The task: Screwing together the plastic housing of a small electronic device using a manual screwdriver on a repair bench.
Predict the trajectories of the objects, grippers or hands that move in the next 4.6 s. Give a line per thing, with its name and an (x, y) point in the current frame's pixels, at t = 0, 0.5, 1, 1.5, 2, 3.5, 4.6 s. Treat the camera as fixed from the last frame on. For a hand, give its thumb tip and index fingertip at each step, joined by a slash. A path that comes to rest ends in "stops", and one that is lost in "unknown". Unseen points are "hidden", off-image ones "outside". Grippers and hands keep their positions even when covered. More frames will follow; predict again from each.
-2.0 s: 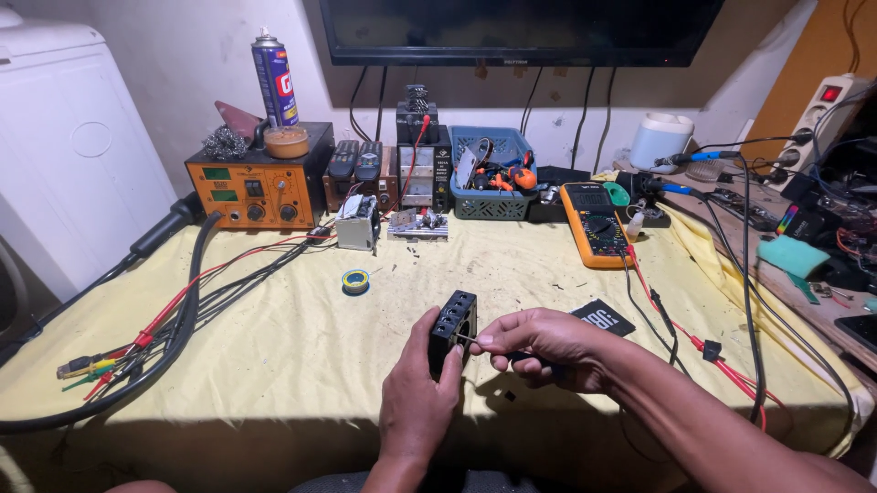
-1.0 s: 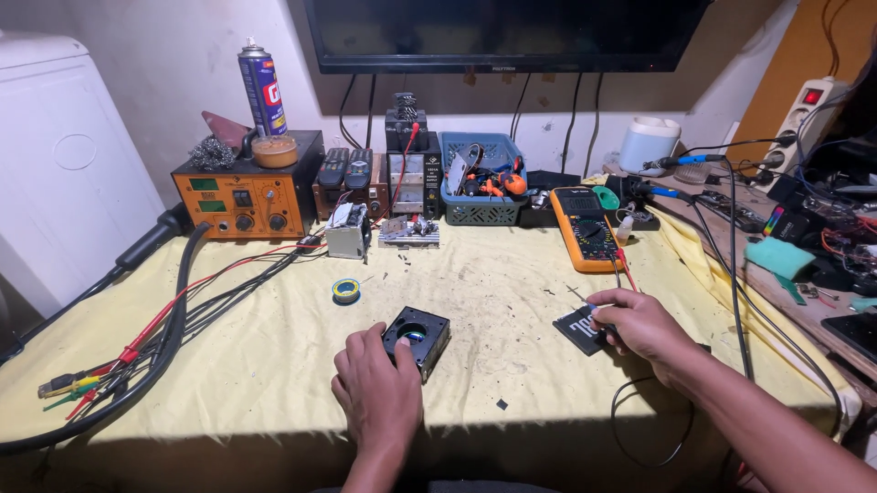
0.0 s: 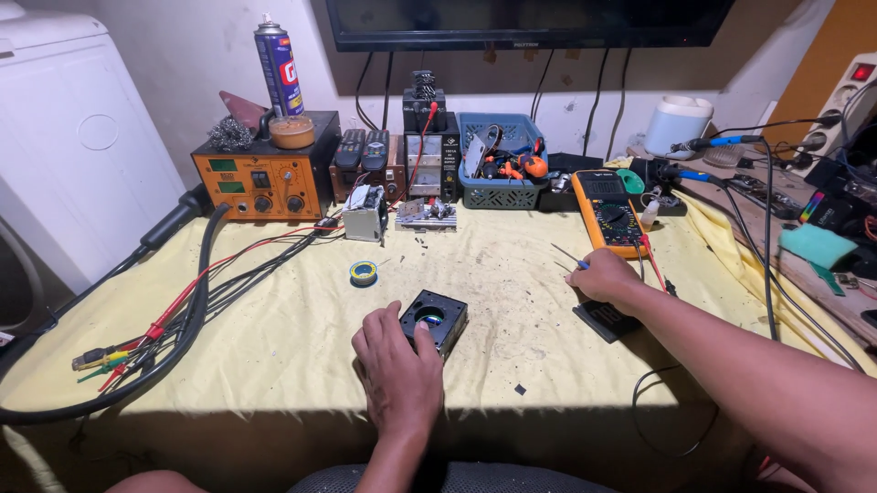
black plastic speaker housing: (434, 322) (429, 325) (429, 325) (429, 325) (429, 325) (429, 325) (461, 313)
small blue and black screwdriver: (582, 266) (589, 309) (556, 327) (556, 328) (555, 334) (576, 336) (540, 319)
left hand: (419, 325)/(400, 305) (487, 310)/(490, 300) (515, 320)/(519, 325) (502, 322)/(511, 331) (506, 327)/(513, 335) (503, 329)/(502, 322) (461, 344)/(442, 286)
right hand: (566, 278)/(584, 283) (555, 290)/(557, 295) (517, 316)/(523, 322) (554, 335)/(535, 325) (554, 341)/(535, 329) (574, 346)/(551, 332) (543, 320)/(522, 310)

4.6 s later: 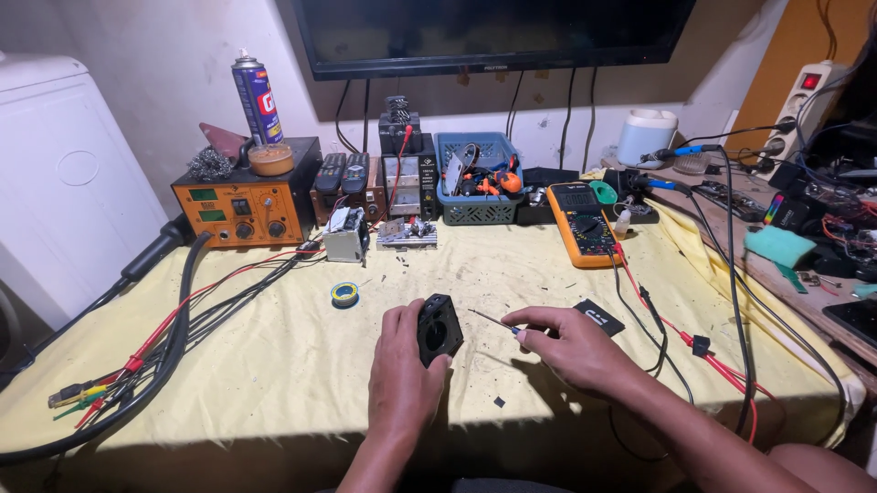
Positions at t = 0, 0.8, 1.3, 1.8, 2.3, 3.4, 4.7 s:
small blue and black screwdriver: (517, 331) (502, 335) stops
left hand: (441, 360)/(421, 304) (441, 331)/(434, 304) (443, 334)/(437, 306) (448, 337)/(444, 308) stops
right hand: (519, 333)/(500, 323) (508, 339)/(491, 330) (502, 336)/(485, 328) (501, 323)/(495, 345) (487, 339)/(498, 337) (490, 330)/(492, 340) (491, 322)/(479, 340)

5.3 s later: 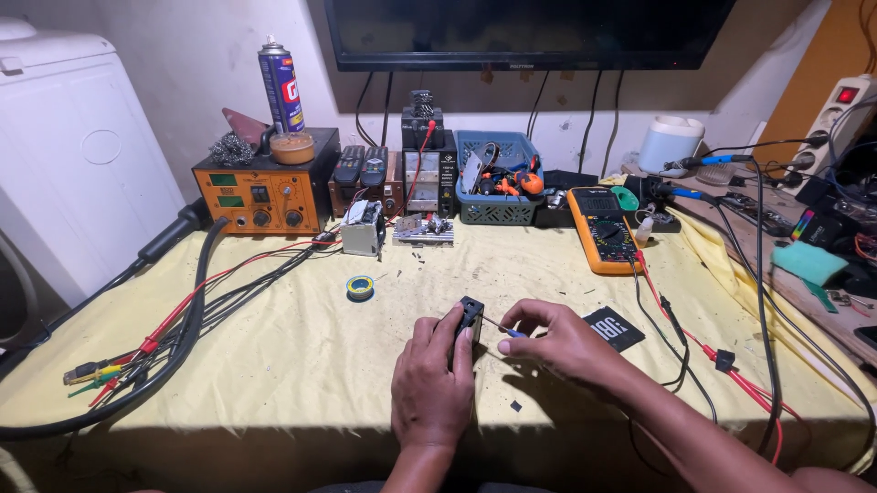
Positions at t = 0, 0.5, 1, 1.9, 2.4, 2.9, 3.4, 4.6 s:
black plastic speaker housing: (469, 323) (470, 323) (469, 324) (472, 324) (472, 322) (472, 321) (473, 322) (448, 330)
small blue and black screwdriver: (515, 334) (515, 333) (512, 331) (511, 332) (512, 332) (517, 337) (517, 336) (600, 309)
left hand: (467, 337)/(461, 306) (468, 336)/(463, 307) (467, 338)/(463, 307) (470, 338)/(465, 307) (472, 338)/(465, 306) (470, 337)/(464, 307) (472, 337)/(467, 308) (434, 324)/(422, 316)
right hand: (497, 345)/(501, 334) (499, 341)/(500, 336) (502, 339)/(507, 336) (505, 327)/(499, 333) (505, 335)/(502, 331) (508, 328)/(498, 336) (510, 332)/(496, 337) (602, 308)/(593, 305)

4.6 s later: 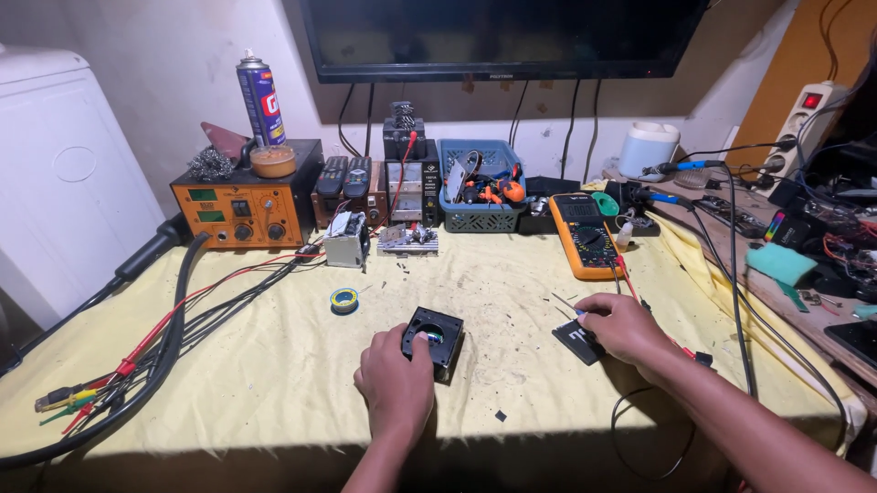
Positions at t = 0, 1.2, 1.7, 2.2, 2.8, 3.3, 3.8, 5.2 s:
small blue and black screwdriver: (582, 316) (554, 336) (548, 371) (559, 374) (566, 379) (567, 376) (549, 361) (486, 371)
left hand: (418, 336)/(406, 327) (500, 351)/(492, 331) (505, 356)/(503, 352) (513, 375)/(513, 372) (526, 389)/(524, 383) (531, 383)/(526, 359) (451, 369)/(408, 336) (432, 379)/(431, 310)
right hand: (583, 315)/(575, 312) (558, 343)/(548, 337) (551, 375)/(536, 370) (568, 378)/(551, 381) (576, 380)/(560, 389) (576, 374)/(557, 381) (558, 363)/(538, 365) (489, 374)/(475, 372)

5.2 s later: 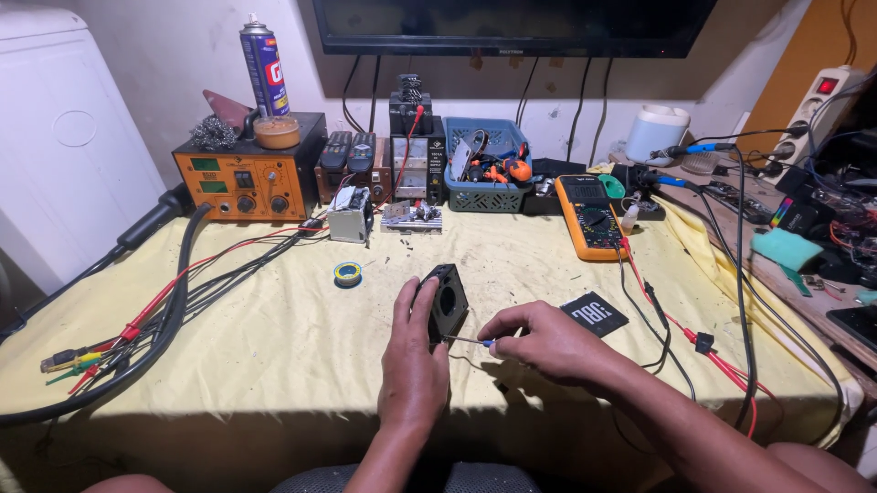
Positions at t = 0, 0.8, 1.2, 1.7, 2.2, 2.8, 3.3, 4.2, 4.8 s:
right hand: (492, 346)/(478, 344) (493, 338)/(475, 341) (483, 334)/(483, 357) (479, 336)/(475, 354) (479, 362)/(488, 343) (475, 333)/(492, 355) (466, 354)/(476, 348) (474, 333)/(478, 355) (471, 369)/(476, 353)

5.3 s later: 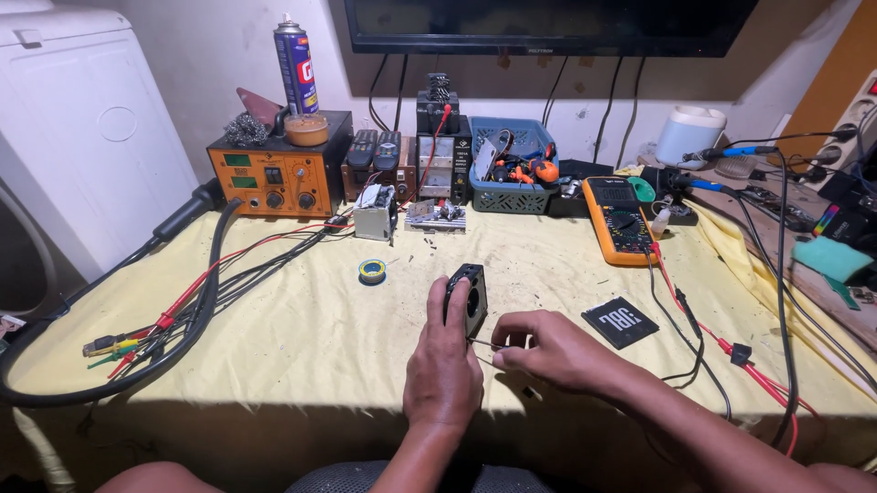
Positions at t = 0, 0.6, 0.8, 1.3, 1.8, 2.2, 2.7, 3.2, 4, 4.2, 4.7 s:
black plastic speaker housing: (470, 299) (471, 299) (472, 300) (471, 298) (474, 300) (472, 299) (472, 299) (472, 301) (472, 301) (476, 303) (493, 317)
small blue and black screwdriver: (507, 349) (511, 343) (505, 345) (501, 346) (515, 354) (510, 347) (517, 352) (509, 348) (518, 349) (548, 331) (646, 304)
left hand: (461, 351)/(465, 282) (461, 350)/(464, 283) (462, 351)/(465, 283) (459, 349)/(464, 282) (464, 352)/(469, 283) (458, 349)/(465, 284) (462, 349)/(466, 281) (462, 351)/(466, 283) (466, 349)/(462, 283) (481, 344)/(452, 282) (500, 339)/(454, 294)
right hand: (495, 357)/(500, 356) (499, 355)/(494, 344) (494, 350)/(494, 356) (519, 357)/(503, 351) (497, 344)/(492, 353) (525, 361)/(480, 343) (498, 348)/(484, 343) (488, 352)/(485, 348) (495, 344)/(489, 345) (519, 317)/(514, 332) (597, 332)/(647, 298)

